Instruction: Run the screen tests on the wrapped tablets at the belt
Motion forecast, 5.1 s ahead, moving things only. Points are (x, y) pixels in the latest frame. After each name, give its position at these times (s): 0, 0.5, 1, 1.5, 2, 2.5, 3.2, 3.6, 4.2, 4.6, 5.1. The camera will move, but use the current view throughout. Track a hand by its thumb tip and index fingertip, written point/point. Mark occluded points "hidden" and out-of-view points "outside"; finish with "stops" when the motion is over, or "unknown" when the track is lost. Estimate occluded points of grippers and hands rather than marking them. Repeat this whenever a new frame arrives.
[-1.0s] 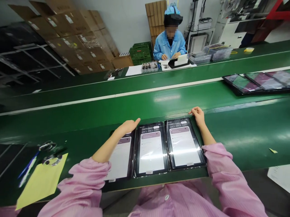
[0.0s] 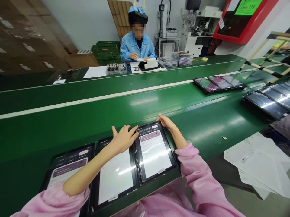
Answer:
left hand: (136, 132)/(138, 127) (127, 134)/(130, 122) (87, 149)/(92, 145) (45, 213)/(64, 202) (61, 187)/(76, 169) (31, 207)/(42, 196) (37, 213)/(46, 206) (38, 212)/(44, 207) outside/(42, 214) outside/(40, 215) outside/(43, 213)

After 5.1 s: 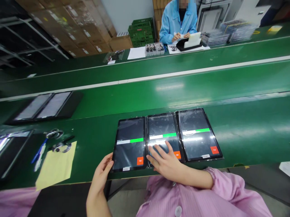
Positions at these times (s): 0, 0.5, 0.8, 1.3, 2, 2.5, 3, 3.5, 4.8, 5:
left hand: (113, 159)/(114, 153) (113, 159)/(114, 153) (114, 159)/(114, 153) (113, 159)/(113, 154) (113, 159)/(114, 154) (107, 158)/(115, 154) (125, 171)/(111, 151) (155, 166)/(153, 162) (154, 163)/(153, 156) (155, 164)/(154, 155)
right hand: (152, 164)/(147, 156) (152, 166)/(146, 156) (159, 165)/(155, 155) (188, 160)/(185, 153) (188, 160)/(184, 152) (189, 161)/(189, 153) (190, 160)/(191, 154) (211, 150)/(216, 144) (193, 162)/(190, 153) (206, 127)/(202, 121)

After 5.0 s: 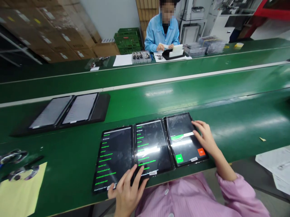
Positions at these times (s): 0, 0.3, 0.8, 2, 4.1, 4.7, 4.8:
tray of three wrapped tablets: (152, 148) (152, 148) (152, 148) (152, 148) (214, 98) (207, 83) (207, 83)
black tray with two wrapped tablets: (66, 112) (66, 112) (66, 112) (66, 112) (66, 112) (66, 112) (120, 98)
left hand: (144, 176)/(142, 166) (127, 153)/(129, 142) (131, 127)/(133, 128) (140, 127)/(147, 119) unknown
right hand: (192, 131)/(189, 125) (192, 118)/(189, 117) (192, 119)/(190, 116) (192, 120)/(193, 116) (191, 122)/(208, 111) (149, 115)/(153, 107) (149, 102)/(152, 101)

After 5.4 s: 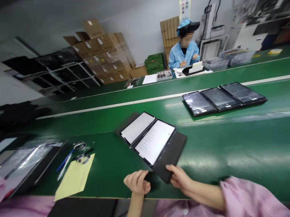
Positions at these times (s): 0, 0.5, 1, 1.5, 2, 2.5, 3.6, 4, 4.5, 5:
black tray with two wrapped tablets: (148, 139) (180, 156) stops
left hand: (147, 180)/(145, 169) (151, 181)/(143, 160) (146, 187)/(144, 160) (152, 182)/(150, 159) (151, 177)/(148, 155) (156, 173)/(152, 152) (171, 144)/(172, 137) (164, 137)/(166, 136) (166, 131)/(165, 130) (170, 123)/(167, 131)
right hand: (164, 165)/(170, 171) (218, 168)/(219, 165) (219, 172)/(209, 160) (197, 170)/(194, 160) (210, 160)/(209, 149) (196, 163)/(193, 151) (199, 126)/(193, 130) (200, 123)/(196, 131) (198, 124)/(195, 131) (196, 122)/(195, 130)

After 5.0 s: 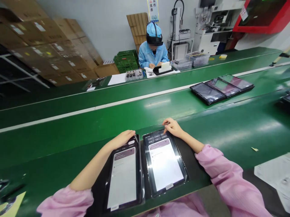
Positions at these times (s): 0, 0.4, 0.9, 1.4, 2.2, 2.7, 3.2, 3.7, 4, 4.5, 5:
left hand: (136, 130)/(134, 138) (135, 139)/(137, 137) (136, 139)/(137, 137) (134, 142)/(139, 135) (117, 179)/(122, 172) (132, 177)/(136, 167) (134, 160)/(139, 151) (143, 150)/(145, 147) (139, 147)/(144, 144) (141, 147)/(145, 145) (92, 165)/(96, 154)
right hand: (163, 124)/(163, 133) (159, 122)/(162, 130) (157, 129)/(164, 129) (163, 133)/(164, 127) (177, 144)/(175, 148) (175, 149)/(170, 152) (176, 142)/(175, 142) (176, 141)/(177, 139) (177, 141)/(178, 138) (177, 142)/(176, 134) (179, 138)/(177, 129)

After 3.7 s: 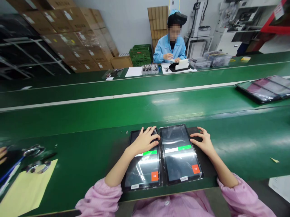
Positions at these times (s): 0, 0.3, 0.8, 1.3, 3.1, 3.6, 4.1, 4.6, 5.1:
left hand: (159, 141)/(159, 139) (155, 138)/(159, 137) (156, 138)/(159, 137) (114, 146)/(116, 137) (132, 124)/(137, 123) (133, 123)/(137, 122) (132, 124)/(137, 123) (131, 123)/(135, 122) (125, 156)/(126, 147)
right hand: (189, 138)/(190, 136) (190, 139)/(190, 136) (190, 139)/(189, 132) (193, 136)/(191, 127) unknown

